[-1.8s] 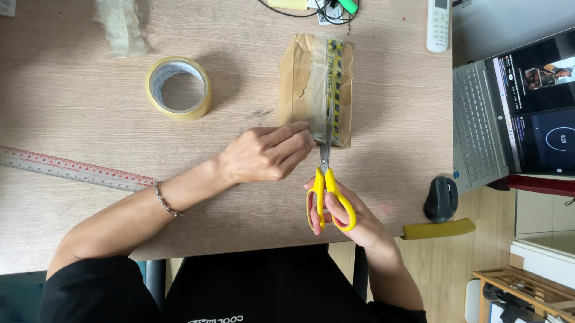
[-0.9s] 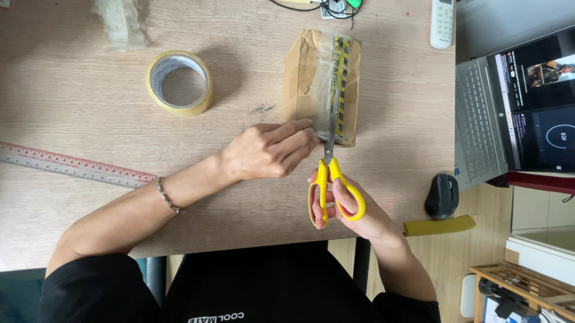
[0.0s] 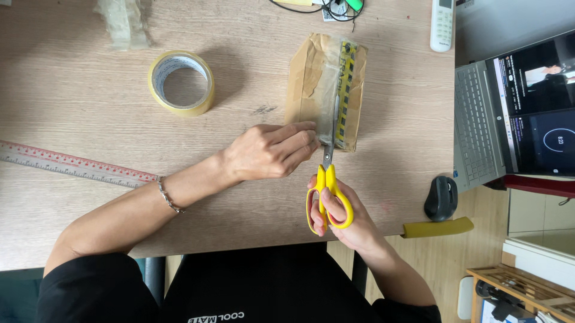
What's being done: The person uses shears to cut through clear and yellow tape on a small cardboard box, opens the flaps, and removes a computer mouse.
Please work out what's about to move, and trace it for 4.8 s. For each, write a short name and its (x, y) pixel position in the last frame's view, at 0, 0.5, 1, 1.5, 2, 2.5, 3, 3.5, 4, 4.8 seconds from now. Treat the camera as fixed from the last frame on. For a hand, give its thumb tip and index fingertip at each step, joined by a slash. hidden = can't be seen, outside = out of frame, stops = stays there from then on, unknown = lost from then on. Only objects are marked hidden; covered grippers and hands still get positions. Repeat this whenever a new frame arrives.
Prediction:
yellow-handled scissors: (327, 165) (340, 158) (336, 143) (337, 143) (340, 136) (343, 138) (361, 182) (376, 164) (381, 173) (362, 173)
small cardboard box: (327, 92) (324, 90) (326, 90) (327, 90) (320, 89) (321, 89) (337, 102) (310, 79) (316, 109) (308, 129)
left hand: (310, 145)/(310, 144) (310, 145)/(312, 142) (312, 147)/(311, 143) (314, 148)/(311, 144) (315, 146)/(312, 145) (314, 144)/(312, 145) (290, 129)/(293, 125) (285, 67)/(275, 39) (294, 136)/(332, 73) (282, 155)/(323, 101)
right hand: (324, 192)/(309, 190) (363, 178)/(319, 185) (348, 160)/(316, 169) (345, 157)/(317, 170) (347, 147)/(326, 169) (346, 151)/(331, 171) (382, 212)/(355, 220) (387, 189)/(364, 193) (402, 207)/(374, 202) (396, 205)/(370, 204)

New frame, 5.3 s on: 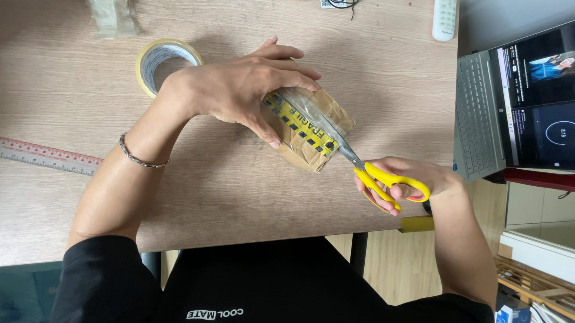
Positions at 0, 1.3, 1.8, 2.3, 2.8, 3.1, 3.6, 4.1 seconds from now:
yellow-handled scissors: (359, 164) (350, 161) (343, 153) (344, 154) (395, 150) (376, 112) (383, 85) (383, 81)
small cardboard box: (303, 123) (298, 125) (299, 125) (295, 122) (296, 120) (295, 112) (297, 136) (299, 137)
left hand: (275, 148)/(317, 92) (294, 103)/(319, 89) (293, 101)/(320, 91) (282, 89)/(312, 79) (266, 122)/(282, 104) (252, 103)/(239, 124) (261, 163)/(263, 177) (287, 190)/(305, 156)
right hand: (400, 193)/(365, 195) (358, 191)/(360, 190) (355, 165)/(355, 182) (351, 180)/(358, 182) (399, 158)/(393, 172) (375, 137)/(384, 109) (385, 114)/(401, 65) (389, 110)/(389, 76)

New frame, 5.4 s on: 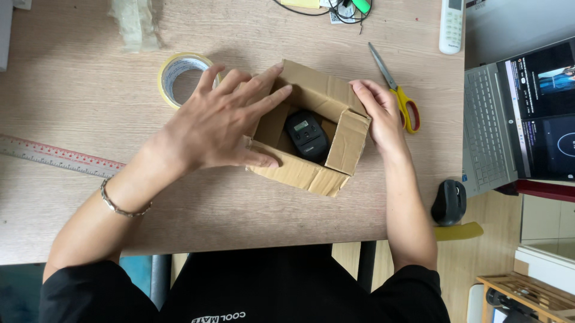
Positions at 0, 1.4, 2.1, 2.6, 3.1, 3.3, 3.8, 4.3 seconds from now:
black computer mouse: (307, 135) (307, 135) (304, 131) (319, 141) (338, 141) (321, 133) (224, 29) (231, 35)
left hand: (277, 171)/(289, 84) (283, 173)/(282, 76) (288, 180)/(278, 86) (295, 182)/(292, 77) (306, 148)/(319, 103) (298, 144)/(310, 84) (227, 48)/(201, 14) (236, 52)/(208, 25)
right hand: (359, 82)/(349, 83) (366, 141)/(385, 146) (302, 155)/(327, 130) (331, 150)/(321, 101) (354, 98)/(325, 117) (364, 83)/(301, 122) (510, 85)/(482, 92) (392, 123)/(394, 112)

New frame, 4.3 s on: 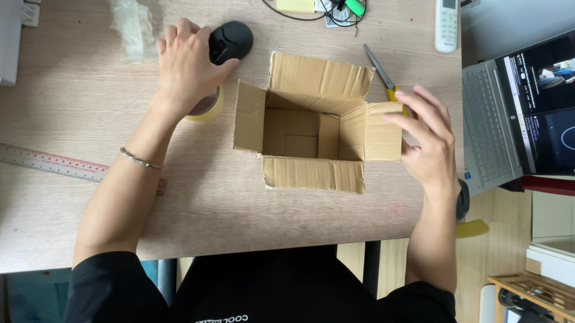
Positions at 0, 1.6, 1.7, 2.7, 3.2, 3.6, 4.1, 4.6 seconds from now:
yellow-handled scissors: (390, 86) (390, 86) (390, 86) (390, 86) (390, 86) (394, 90) (421, 95) (386, 200)
small cardboard box: (315, 124) (315, 124) (315, 124) (317, 131) (320, 128) (314, 126) (308, 117) (309, 105)
left hand: (234, 60)/(206, 35) (302, 130)/(290, 81) (306, 143)/(301, 87) (309, 147)/(308, 103) (359, 161)/(355, 83) (347, 164)/(344, 88) (338, 157)/(334, 72) (336, 154)/(335, 69)
right hand: (389, 123)/(389, 113) outside/(443, 308) outside/(449, 298) (448, 221)/(445, 236) (415, 128)/(418, 117) (404, 117)/(408, 107) (405, 135)/(400, 116) (413, 243)/(371, 236)

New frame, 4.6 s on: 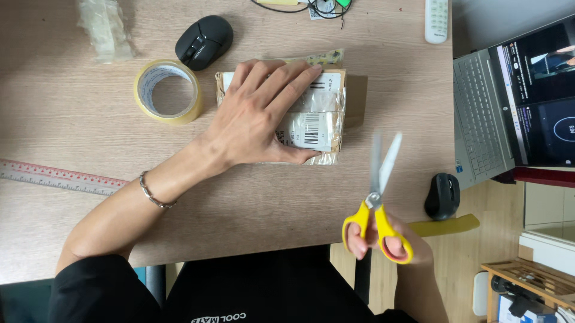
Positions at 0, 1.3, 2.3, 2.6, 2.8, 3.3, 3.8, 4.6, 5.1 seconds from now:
yellow-handled scissors: (374, 201) (354, 184) (345, 181) (345, 182) (348, 181) (344, 171) (346, 172) (345, 165) (382, 156)
left hand: (321, 155)/(317, 66) (324, 147)/(317, 59) (318, 149)/(318, 67) (317, 154)/(320, 71) (316, 154)/(321, 72) (319, 153)/(322, 71) (317, 160)/(323, 75) (318, 163)/(324, 83) (298, 177)/(331, 121)
right hand: (402, 245)/(360, 237) (380, 227)/(347, 229) (359, 216)/(349, 230) (354, 216)/(351, 229) (368, 219)/(349, 225) (357, 207)/(347, 218) (366, 210)/(346, 216) (358, 202)/(345, 209) (389, 193)/(368, 194)

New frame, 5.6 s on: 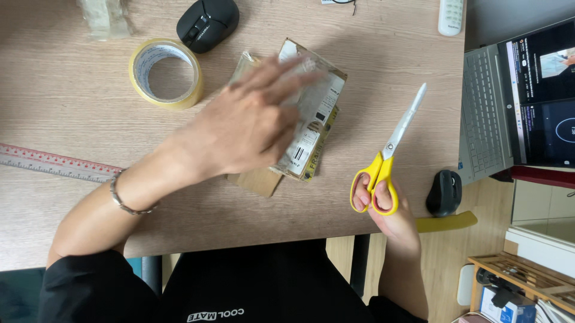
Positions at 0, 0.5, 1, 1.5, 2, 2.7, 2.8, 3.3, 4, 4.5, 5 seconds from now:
yellow-handled scissors: (387, 152) (356, 172) (355, 194) (358, 194) (346, 173) (342, 165) (342, 164) (363, 189) (384, 215) (357, 192) (356, 190)
small cardboard box: (287, 115) (270, 126) (269, 129) (269, 127) (267, 126) (267, 128) (266, 127) (283, 127) (289, 128) stops
left hand: (291, 131)/(278, 138) (284, 182)/(320, 94) (316, 167)/(319, 74) (317, 167)/(320, 80) (315, 164)/(317, 75) (312, 168)/(321, 75) (312, 167)/(320, 74) (313, 188)/(345, 99) (293, 191)/(356, 121) (286, 192)/(355, 126) (289, 191)/(357, 117)
right hand: (384, 182)/(367, 186) (368, 210)/(350, 211) (387, 226)/(354, 235) (396, 222)/(360, 235) (378, 206)/(352, 217) (373, 195)/(346, 209) (371, 196)/(346, 209) (383, 226)/(375, 231) (422, 254)/(406, 252) (383, 231)/(383, 230) (384, 226)/(384, 226)

